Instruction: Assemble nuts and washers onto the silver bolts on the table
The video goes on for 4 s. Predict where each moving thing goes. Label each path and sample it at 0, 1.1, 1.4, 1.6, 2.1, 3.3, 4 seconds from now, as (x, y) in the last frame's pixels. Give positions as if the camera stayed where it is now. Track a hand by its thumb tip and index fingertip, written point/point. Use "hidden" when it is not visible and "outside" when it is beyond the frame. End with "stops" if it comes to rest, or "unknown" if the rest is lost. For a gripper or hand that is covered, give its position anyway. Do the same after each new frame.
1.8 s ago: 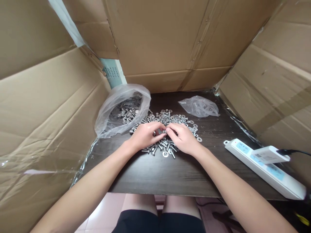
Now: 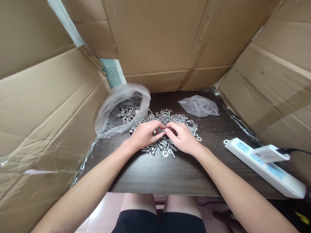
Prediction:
right hand: (165, 130)/(165, 132) (166, 129)/(168, 135) (165, 128)/(171, 136) (166, 128)/(168, 135) (166, 130)/(167, 134) stops

